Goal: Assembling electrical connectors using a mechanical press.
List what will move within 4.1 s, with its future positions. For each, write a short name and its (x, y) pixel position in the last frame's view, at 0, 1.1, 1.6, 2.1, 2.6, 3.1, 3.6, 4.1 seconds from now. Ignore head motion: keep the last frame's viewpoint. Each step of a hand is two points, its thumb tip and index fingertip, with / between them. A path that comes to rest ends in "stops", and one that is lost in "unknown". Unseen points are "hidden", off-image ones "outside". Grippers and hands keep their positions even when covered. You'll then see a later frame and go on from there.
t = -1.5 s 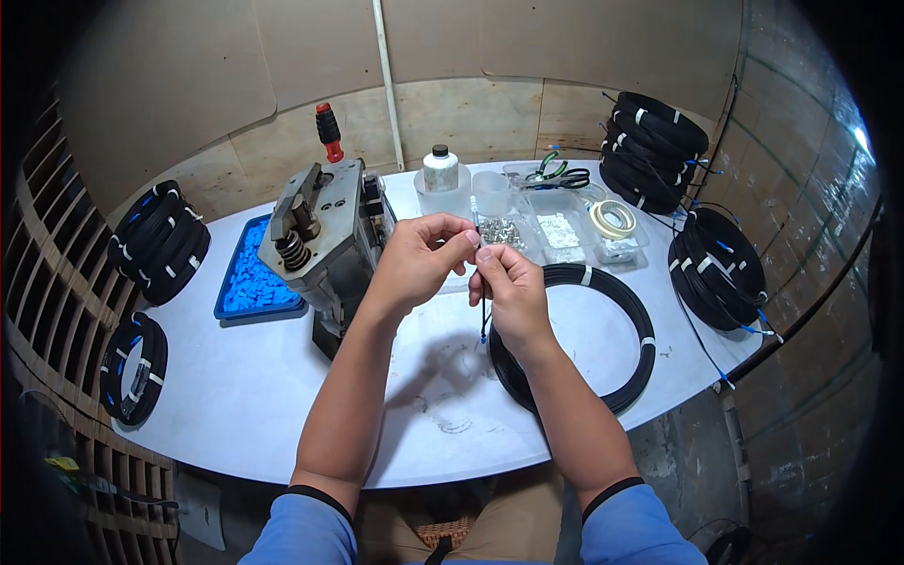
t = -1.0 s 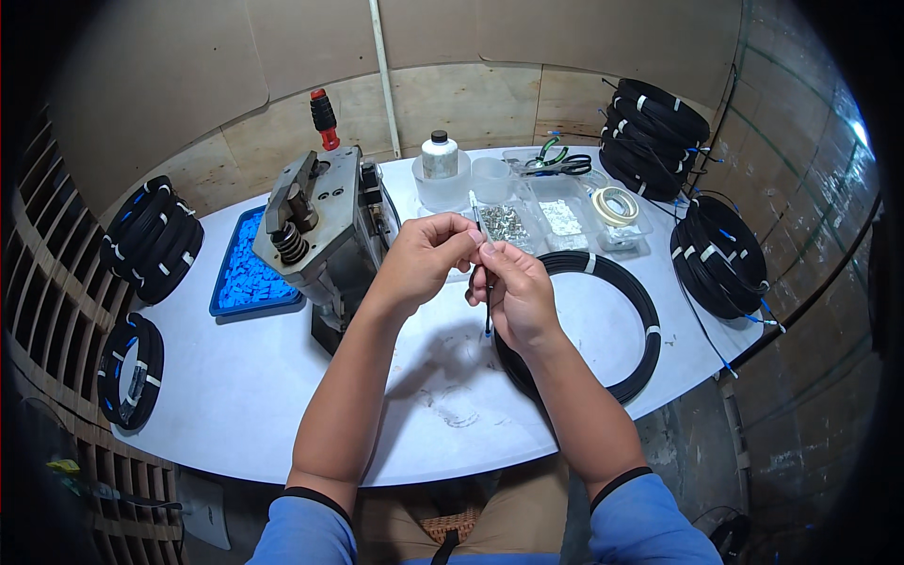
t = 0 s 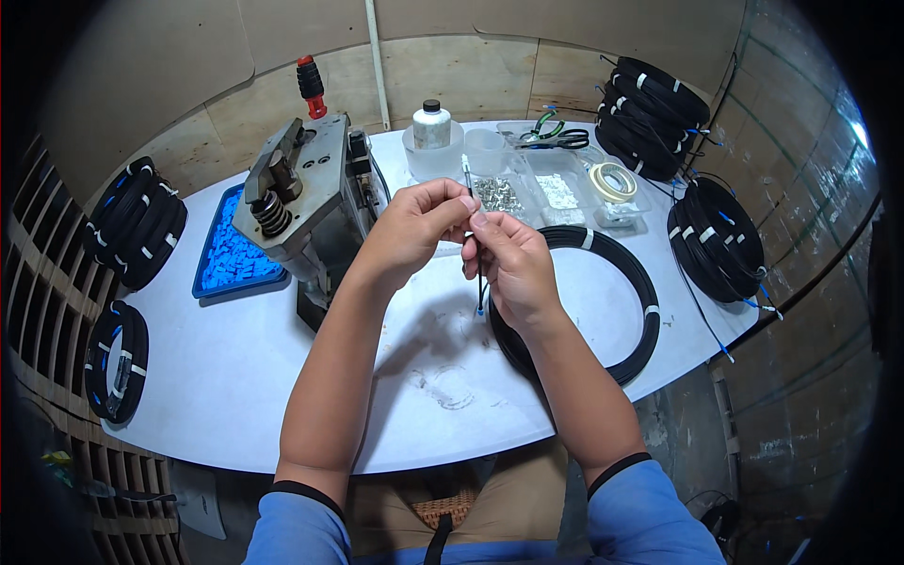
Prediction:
right hand: (477, 215)/(465, 229) (464, 229)/(469, 239) stops

